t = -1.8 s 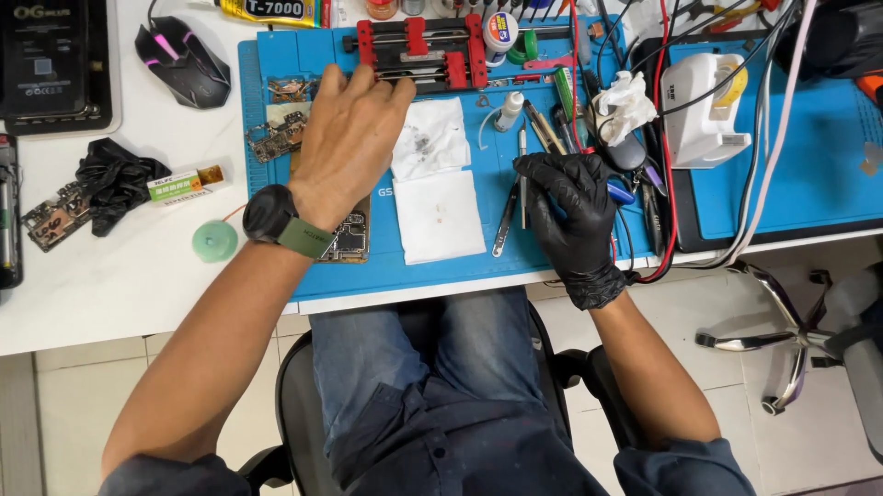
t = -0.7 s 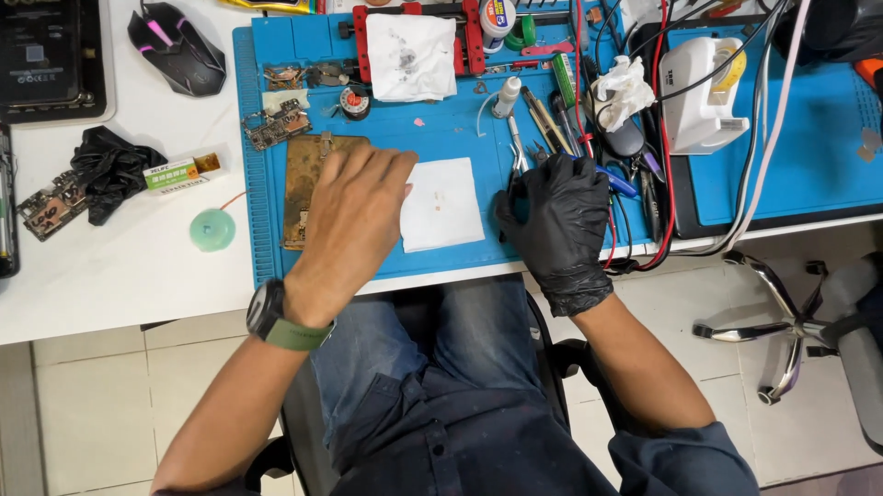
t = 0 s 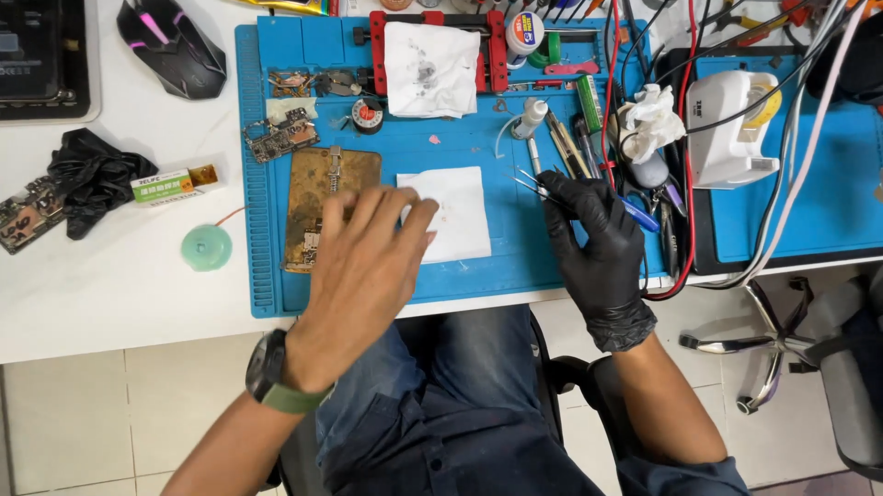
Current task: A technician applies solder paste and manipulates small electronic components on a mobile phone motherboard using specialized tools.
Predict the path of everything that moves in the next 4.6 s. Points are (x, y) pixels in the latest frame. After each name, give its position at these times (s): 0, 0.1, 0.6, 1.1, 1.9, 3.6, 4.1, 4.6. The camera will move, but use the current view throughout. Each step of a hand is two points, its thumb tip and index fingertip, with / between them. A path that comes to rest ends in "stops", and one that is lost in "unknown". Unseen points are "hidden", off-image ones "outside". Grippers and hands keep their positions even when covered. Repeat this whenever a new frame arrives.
metal tweezers: (535, 186) (560, 181) (517, 239) stops
crumpled white tissue: (650, 121) (650, 121) (650, 121) (469, 149) (490, 147) hidden hidden outside
left hand: (424, 231)/(433, 210) (427, 252)/(429, 239) (442, 275)/(446, 247) (437, 271)/(435, 248) stops
right hand: (549, 197)/(545, 184) (547, 209)/(548, 195) (661, 139)/(674, 53) (489, 151)/(461, 136) (500, 149)/(481, 137) unknown

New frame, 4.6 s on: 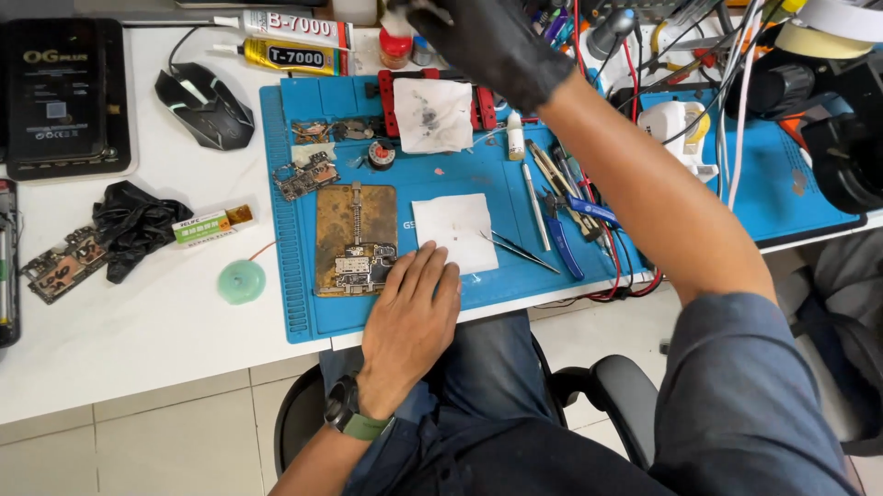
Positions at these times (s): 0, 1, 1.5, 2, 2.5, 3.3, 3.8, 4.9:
crumpled white tissue: (397, 22) (469, 188) (473, 181) (463, 174) (492, 184) (500, 190) (475, 160) (477, 166)
right hand: (406, 20)/(397, 14) (469, 180)/(466, 177) (477, 177)/(478, 176) (465, 171)/(471, 164) (498, 185)/(500, 177) (511, 198)/(509, 195) (483, 159)/(484, 157) (493, 164)/(475, 152)

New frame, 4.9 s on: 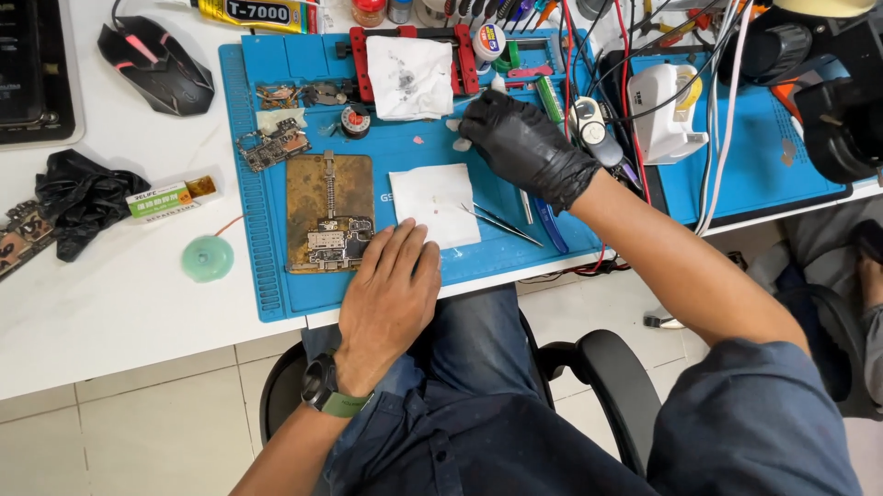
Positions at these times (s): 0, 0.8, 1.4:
crumpled white tissue: (459, 138) (450, 130) (446, 124)
right hand: (476, 135)/(457, 123) (463, 126)/(451, 117) (458, 121)/(436, 108)

